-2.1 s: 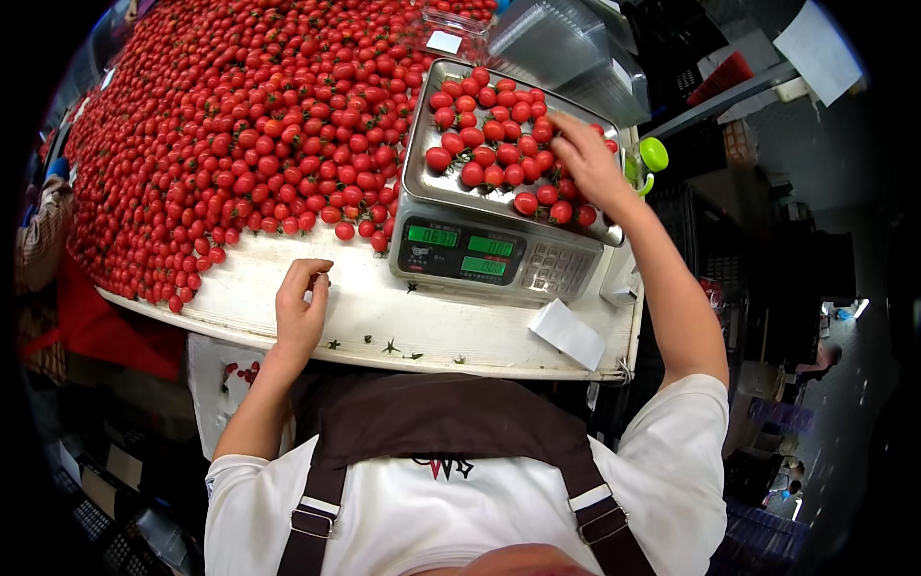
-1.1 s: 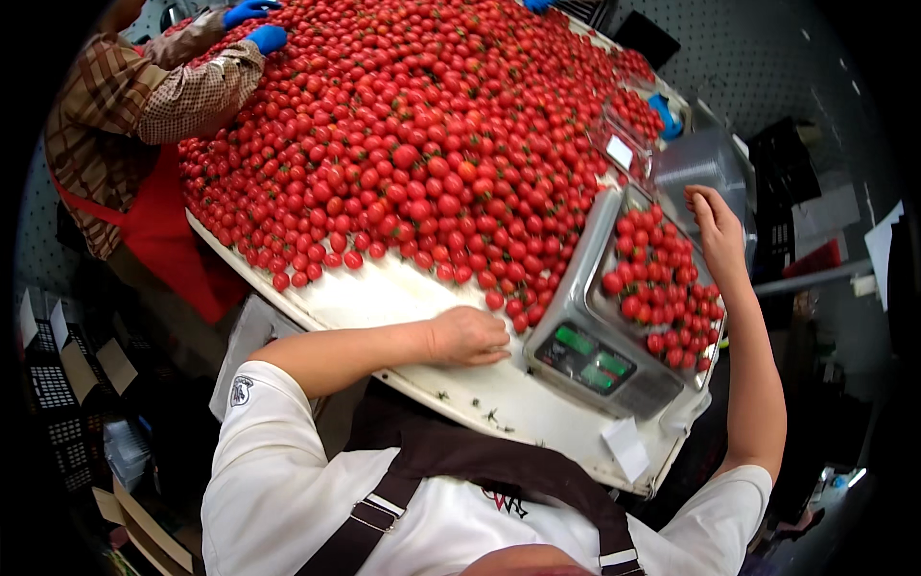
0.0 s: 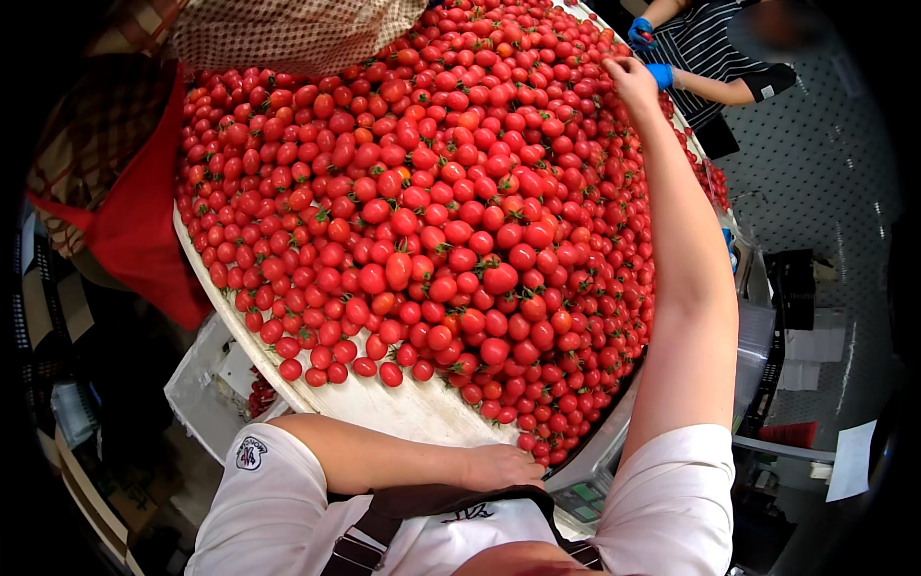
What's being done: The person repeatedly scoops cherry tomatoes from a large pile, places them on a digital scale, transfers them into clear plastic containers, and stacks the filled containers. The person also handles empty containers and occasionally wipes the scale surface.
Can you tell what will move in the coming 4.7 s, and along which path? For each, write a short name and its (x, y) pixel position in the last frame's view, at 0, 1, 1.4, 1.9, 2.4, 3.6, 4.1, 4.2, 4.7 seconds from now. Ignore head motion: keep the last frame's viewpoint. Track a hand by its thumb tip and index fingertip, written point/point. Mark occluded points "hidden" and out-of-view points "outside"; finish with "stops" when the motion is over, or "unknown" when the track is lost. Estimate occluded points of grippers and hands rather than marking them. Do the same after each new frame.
handful of cherry tomatoes: hidden (601, 37) (590, 52) (587, 49) (590, 77) (565, 76) (551, 81) (558, 81) (576, 82)
right hand: (602, 61)/(609, 62) (584, 39)/(590, 49) (567, 43)/(582, 49) (566, 42)/(572, 47) (574, 59)/(573, 53) (542, 65)/(546, 61) (530, 80)/(547, 75) (535, 74)/(548, 73) (556, 71)/(560, 74)

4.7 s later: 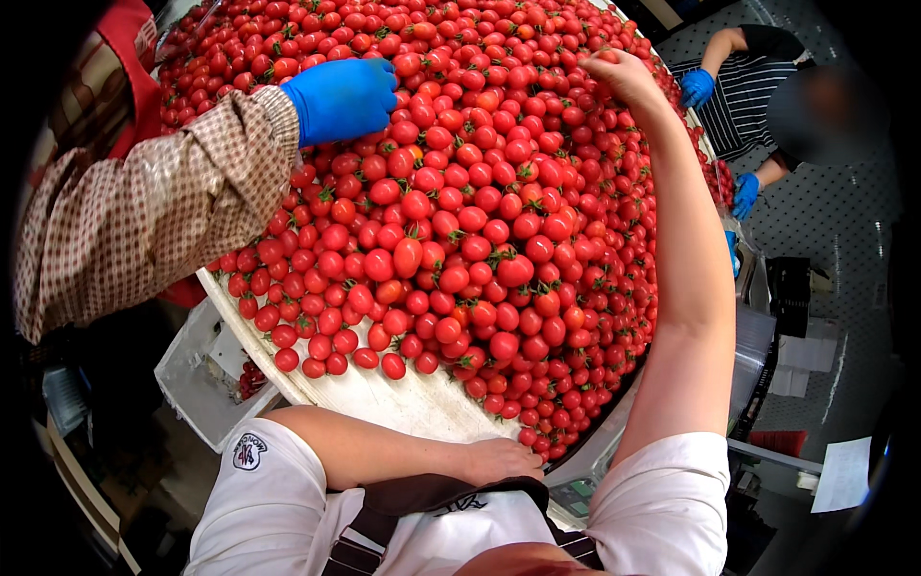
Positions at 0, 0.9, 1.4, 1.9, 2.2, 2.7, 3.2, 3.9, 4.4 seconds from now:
handful of cherry tomatoes: (604, 75) (621, 79) (556, 74) (605, 92) (711, 272) hidden hidden hidden hidden
right hand: (585, 62)/(588, 65) (608, 44)/(606, 38) (551, 71)/(553, 65) (581, 78)/(582, 68) (701, 262)/(695, 240) (718, 463)/(726, 445) (740, 459)/(740, 447) (708, 140)/(704, 127) (616, 85)/(622, 71)

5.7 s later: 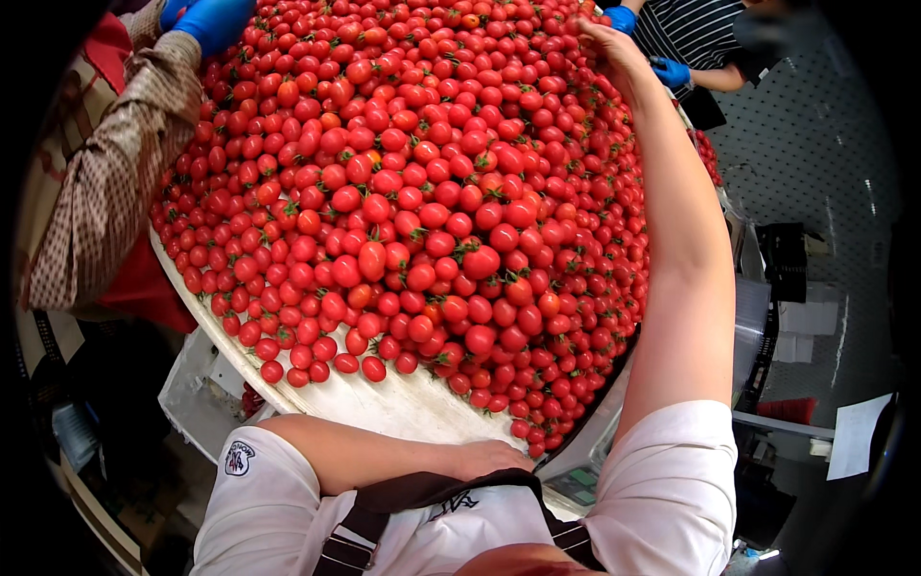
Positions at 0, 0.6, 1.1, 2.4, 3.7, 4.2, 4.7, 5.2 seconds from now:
handful of cherry tomatoes: (593, 49) (575, 55) (610, 69) (557, 48) (593, 67) (589, 68) (573, 78) (634, 108)
right hand: (590, 26)/(584, 34) (547, 44)/(557, 49) (596, 48)/(588, 58) (553, 59)/(538, 43) (578, 34)/(564, 46) (572, 61)/(575, 58) (559, 78)/(563, 64) (620, 96)/(624, 87)

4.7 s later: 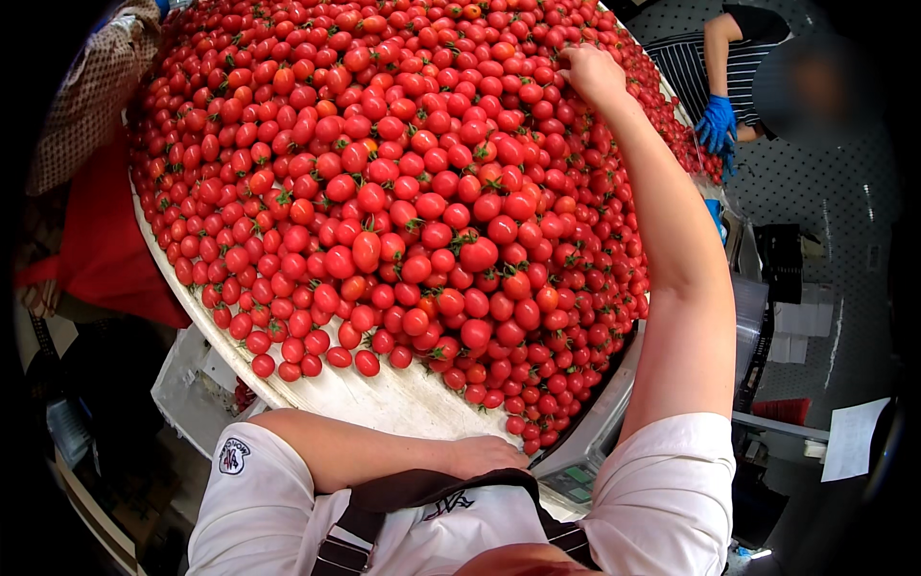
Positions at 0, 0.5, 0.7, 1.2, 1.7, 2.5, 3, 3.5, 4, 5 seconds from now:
clear clamshell container with white label: hidden hidden hidden hidden hidden hidden (766, 330) (500, 377) (441, 408) (448, 409)
clear clamshell container with white label: hidden hidden hidden hidden hidden (705, 405) (705, 405) (705, 405) (669, 293) (650, 262)
handful of cherry tomatoes: (574, 73) (636, 105) (706, 250) hidden hidden hidden hidden hidden hidden hidden
left hand: (510, 485)/(509, 475) (508, 485)/(506, 477) (503, 477)/(494, 468) (499, 461)/(497, 459) (472, 467)/(469, 465) (451, 456)/(444, 456) (457, 456)/(449, 455) (352, 417)/(378, 404) (379, 431)/(364, 401) (406, 444)/(389, 413)
right hand: (560, 73)/(565, 59) (623, 92)/(627, 83) (703, 240)/(701, 224) (715, 439)/(727, 422) (713, 472)/(716, 458) (734, 320)/(733, 312) (772, 346)/(769, 337) (559, 486)/(552, 489) (656, 302)/(659, 291) (674, 290)/(679, 281)

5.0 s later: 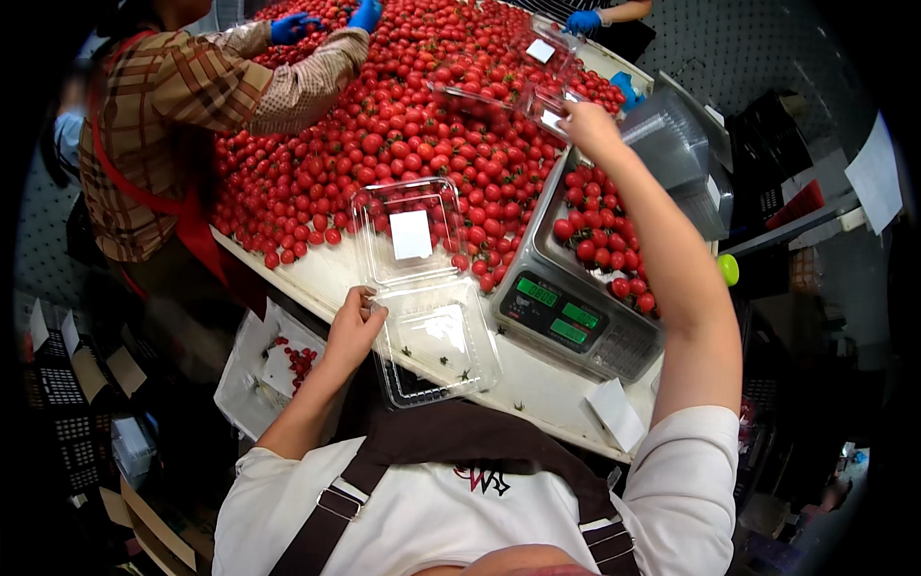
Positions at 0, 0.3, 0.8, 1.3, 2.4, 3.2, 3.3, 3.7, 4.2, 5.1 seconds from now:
clear clamshell container with white label: (424, 291) (421, 290) (400, 282) (393, 242) (407, 239) stops
clear clamshell container with white label: (514, 109) (525, 98) (535, 108) stops
white paper liner sheet: hidden hidden hidden hidden (541, 357) (455, 343) (455, 332) (403, 294) (413, 293) (435, 311)
left hand: (384, 312)/(371, 294) (383, 313)/(371, 296) (353, 299)/(351, 283) (339, 251)/(322, 236) (558, 383)/(542, 356) (443, 313)/(457, 295) (437, 314)/(449, 298) (366, 275)/(361, 258) (408, 324)/(397, 312) (388, 320)/(382, 292)
right hand: (560, 123)/(566, 118) (554, 116)/(553, 118) (608, 142)/(608, 138) (669, 322)/(665, 317) (554, 358)/(558, 356) (479, 334)/(477, 325) (478, 324)/(476, 317) (427, 268)/(429, 262) (435, 302)/(435, 300) (539, 265)/(551, 231)

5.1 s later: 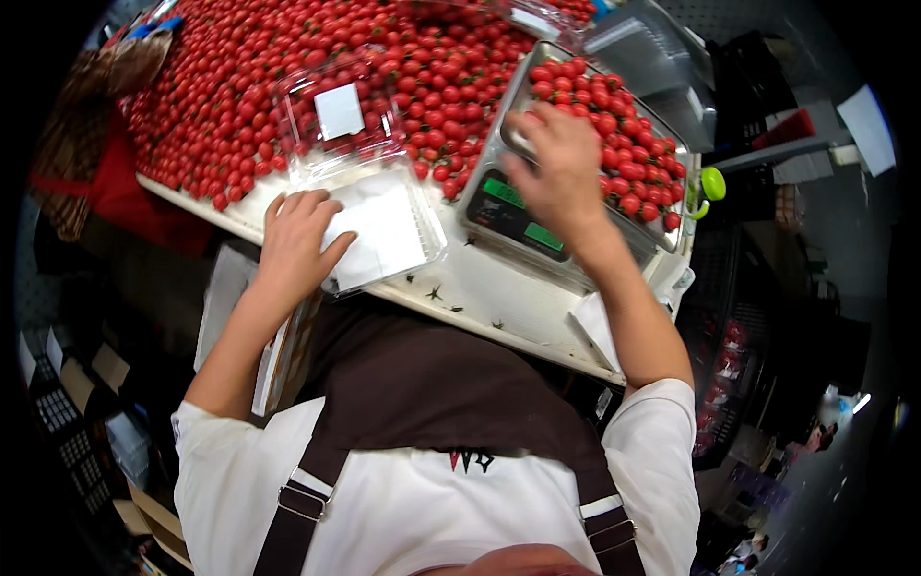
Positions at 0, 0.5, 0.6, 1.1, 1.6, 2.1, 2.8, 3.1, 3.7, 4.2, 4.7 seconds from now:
handful of cherry tomatoes: hidden hidden hidden hidden hidden hidden (566, 139) (566, 136) (512, 97) (383, 218) (376, 239)
left hand: (343, 241)/(334, 212) (327, 236)/(347, 194) (316, 233)/(338, 191) (404, 167)/(421, 130) (619, 122)/(619, 86) (581, 142)/(591, 103) (565, 161)/(589, 127) (563, 157)/(588, 132) (536, 88)/(533, 82) (393, 224)/(388, 197) (373, 274)/(389, 258)
right hand: (505, 161)/(516, 123) (572, 133)/(593, 104) (577, 141)/(591, 117) (651, 168)/(661, 147) (688, 194)/(696, 179) (625, 200)/(642, 165) (666, 246)/(677, 226) (662, 262)/(669, 245) (668, 280)/(673, 268) (663, 235)/(663, 219) (657, 235)/(656, 217)

